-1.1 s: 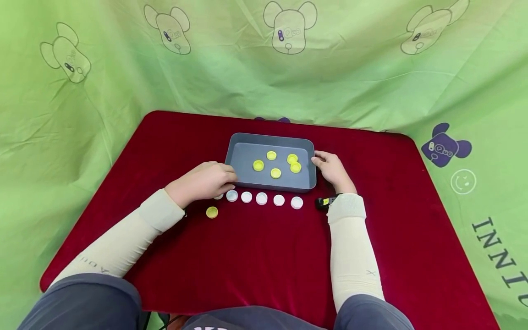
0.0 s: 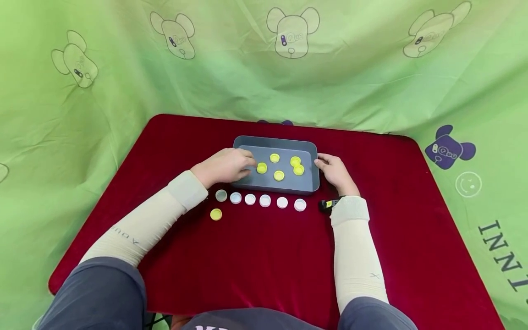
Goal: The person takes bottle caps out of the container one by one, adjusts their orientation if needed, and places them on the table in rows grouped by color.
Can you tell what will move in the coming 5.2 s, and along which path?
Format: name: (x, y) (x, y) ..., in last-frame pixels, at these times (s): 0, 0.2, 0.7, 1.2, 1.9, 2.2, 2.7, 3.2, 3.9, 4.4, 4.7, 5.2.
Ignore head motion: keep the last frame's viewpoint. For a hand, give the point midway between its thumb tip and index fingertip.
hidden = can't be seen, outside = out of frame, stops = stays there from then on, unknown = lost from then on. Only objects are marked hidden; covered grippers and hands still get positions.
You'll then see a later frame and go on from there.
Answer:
yellow bottle cap: (262, 168) (262, 168) (262, 168) (262, 167) (261, 168) (261, 169) (261, 168) (258, 167) (254, 167) (250, 166) (248, 166) (246, 169)
left hand: (257, 170) (261, 167) (269, 165) (271, 168) (271, 172) (270, 173) (269, 171) (267, 169) (262, 169) (259, 169) (256, 169) (253, 171)

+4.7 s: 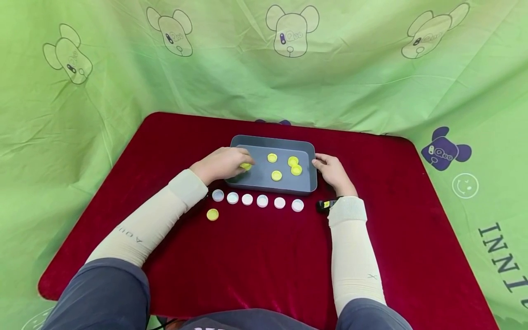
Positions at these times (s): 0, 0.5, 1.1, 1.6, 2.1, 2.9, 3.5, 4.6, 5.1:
yellow bottle cap: (246, 166) (244, 169) (239, 173) (236, 179) (234, 184) (230, 195) (229, 200) (228, 213) (228, 214)
left hand: (254, 169) (251, 171) (246, 175) (244, 181) (244, 186) (241, 197) (238, 204) (237, 218) (236, 220)

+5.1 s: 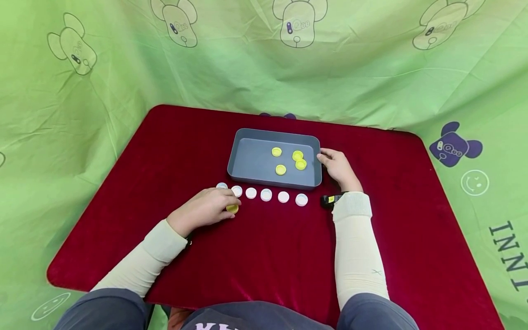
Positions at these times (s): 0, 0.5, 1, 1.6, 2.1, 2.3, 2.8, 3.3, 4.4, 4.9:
left hand: (240, 214) (240, 214) (240, 215) (238, 210) (241, 188) (247, 182) (272, 160) (283, 152) (288, 155) (287, 156)

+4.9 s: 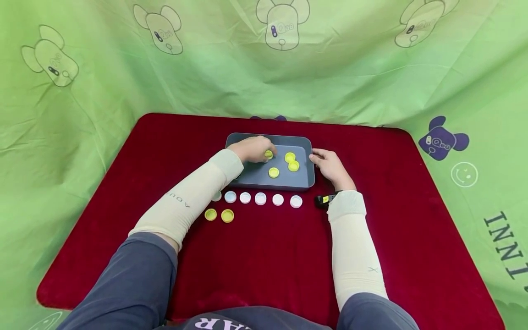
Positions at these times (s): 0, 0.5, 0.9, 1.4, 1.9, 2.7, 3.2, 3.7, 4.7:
yellow bottle cap: (269, 154) (269, 155) (268, 154) (264, 152) (263, 154) (257, 161) (254, 165) (253, 169) (249, 176)
left hand: (278, 158) (277, 158) (276, 157) (273, 154) (271, 157) (266, 164) (264, 167) (261, 172) (257, 179)

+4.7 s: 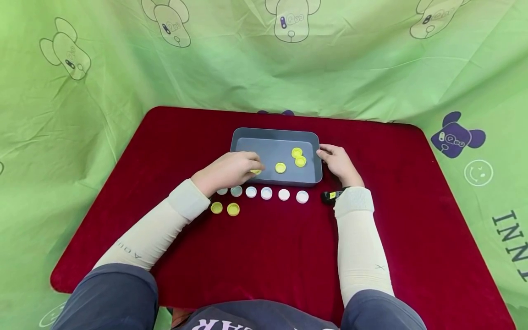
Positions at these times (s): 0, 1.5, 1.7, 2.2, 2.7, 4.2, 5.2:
yellow bottle cap: (256, 171) (247, 186) (247, 189) (246, 194) (246, 199) (249, 211) (248, 211)
left hand: (264, 174) (255, 188) (254, 190) (253, 196) (252, 202) (256, 214) (256, 214)

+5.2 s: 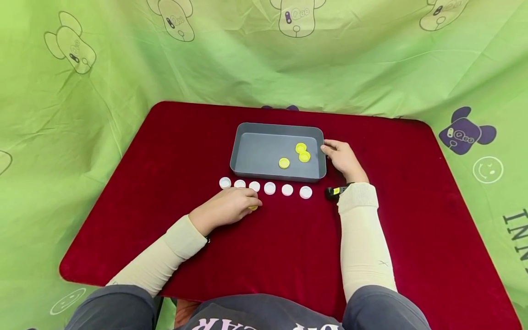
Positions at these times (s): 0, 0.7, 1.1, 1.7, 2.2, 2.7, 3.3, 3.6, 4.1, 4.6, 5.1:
left hand: (260, 210) (261, 206) (260, 192) (264, 175) (271, 169) (281, 163) (288, 161) (291, 161) (292, 161) (293, 163) (294, 167)

